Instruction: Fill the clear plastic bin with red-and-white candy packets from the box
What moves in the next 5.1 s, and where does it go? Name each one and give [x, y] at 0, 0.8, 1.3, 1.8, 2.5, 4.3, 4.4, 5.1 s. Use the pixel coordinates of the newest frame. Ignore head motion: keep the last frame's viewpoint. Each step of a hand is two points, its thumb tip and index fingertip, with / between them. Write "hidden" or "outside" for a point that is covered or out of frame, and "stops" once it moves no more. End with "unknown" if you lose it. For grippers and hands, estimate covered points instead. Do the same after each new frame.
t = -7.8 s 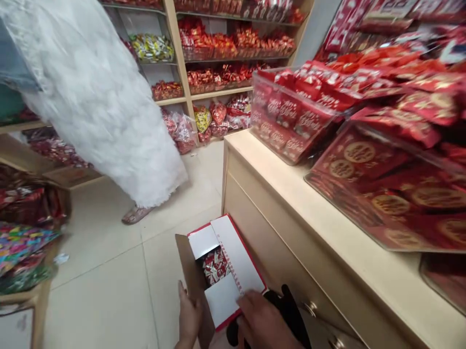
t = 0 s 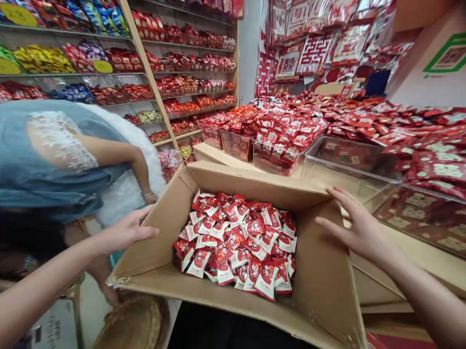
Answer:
cardboard candy box with white flaps: [240, 250] [323, 280] [305, 220] [303, 221] [335, 194] [314, 222] stops
left hand: [162, 230]/[170, 211] [209, 208]/[212, 188] [225, 206]/[227, 196] [231, 203]/[233, 196] [341, 143]/[362, 125] unknown
right hand: [319, 222]/[327, 192] outside [434, 237]/[434, 233] [414, 233]/[414, 234] outside outside/[438, 242] [465, 242]/[436, 242] [463, 242]/[434, 242]

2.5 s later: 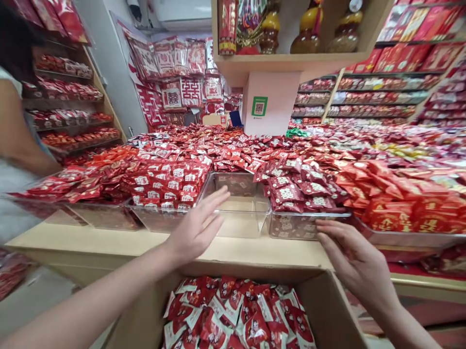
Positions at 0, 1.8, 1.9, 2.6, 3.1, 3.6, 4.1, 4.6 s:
cardboard candy box with white flaps: [237, 312] [241, 311] [241, 309] [240, 301] [240, 300] [241, 300] [243, 281] [243, 281]
dark red candy packet: hidden hidden hidden [249, 173] [250, 179] [250, 176] [254, 179] [264, 166]
right hand: [319, 241]/[316, 233] [328, 262]/[316, 262] [327, 263]/[315, 262] [326, 262]/[314, 262] [326, 264]/[315, 263] [325, 264]/[315, 263] [320, 253]/[313, 249] [296, 180]/[298, 162]

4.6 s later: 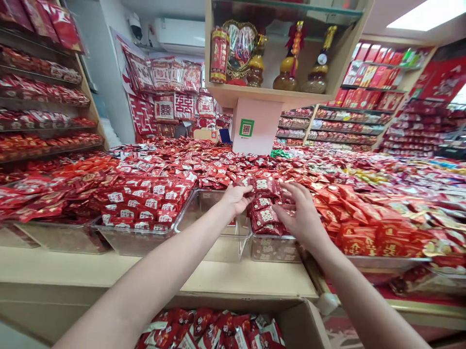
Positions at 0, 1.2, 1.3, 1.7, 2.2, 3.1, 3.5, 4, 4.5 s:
cardboard candy box with white flaps: [215, 327] [215, 327] [215, 327] [215, 327] [215, 327] [215, 327] outside outside outside
right hand: [276, 206]/[278, 188] [303, 198]/[301, 187] [303, 201]/[301, 192] [284, 282]/[279, 273] [277, 292]/[267, 290] [275, 293]/[267, 292] [270, 305]/[270, 294] [277, 322]/[280, 311] outside

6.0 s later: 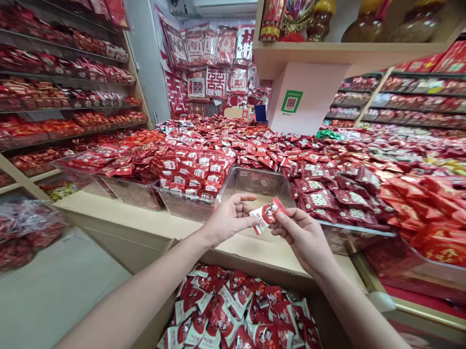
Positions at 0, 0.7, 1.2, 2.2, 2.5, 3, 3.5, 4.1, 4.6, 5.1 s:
red-and-white candy packet: [267, 215] [258, 224] [257, 226] [258, 229] [259, 229] [269, 186] [243, 203] [240, 198] stops
left hand: [264, 218]/[259, 199] [246, 217]/[241, 206] [246, 219]/[241, 209] [245, 218]/[242, 211] [247, 219]/[240, 211] [247, 241]/[246, 241] [243, 248]/[244, 253] [243, 246]/[243, 254] [246, 247]/[245, 251] [253, 250]/[254, 248]
right hand: [278, 214]/[277, 216] [270, 234]/[269, 241] [268, 236]/[268, 244] [268, 236]/[267, 244] [271, 235]/[269, 241] [280, 203]/[278, 204] [245, 205]/[246, 208] [240, 198]/[246, 196] unknown

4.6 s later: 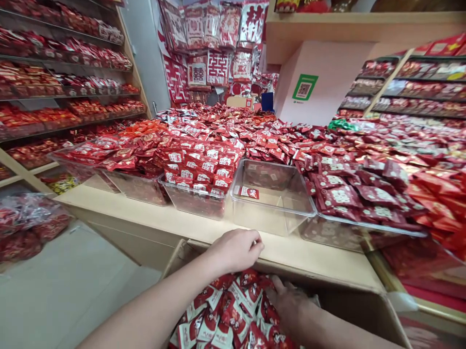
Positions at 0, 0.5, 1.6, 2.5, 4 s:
left hand: [263, 248]/[260, 251] [272, 252]/[271, 249] [282, 257]/[279, 229] [274, 261]/[279, 253] [275, 266]/[279, 258]

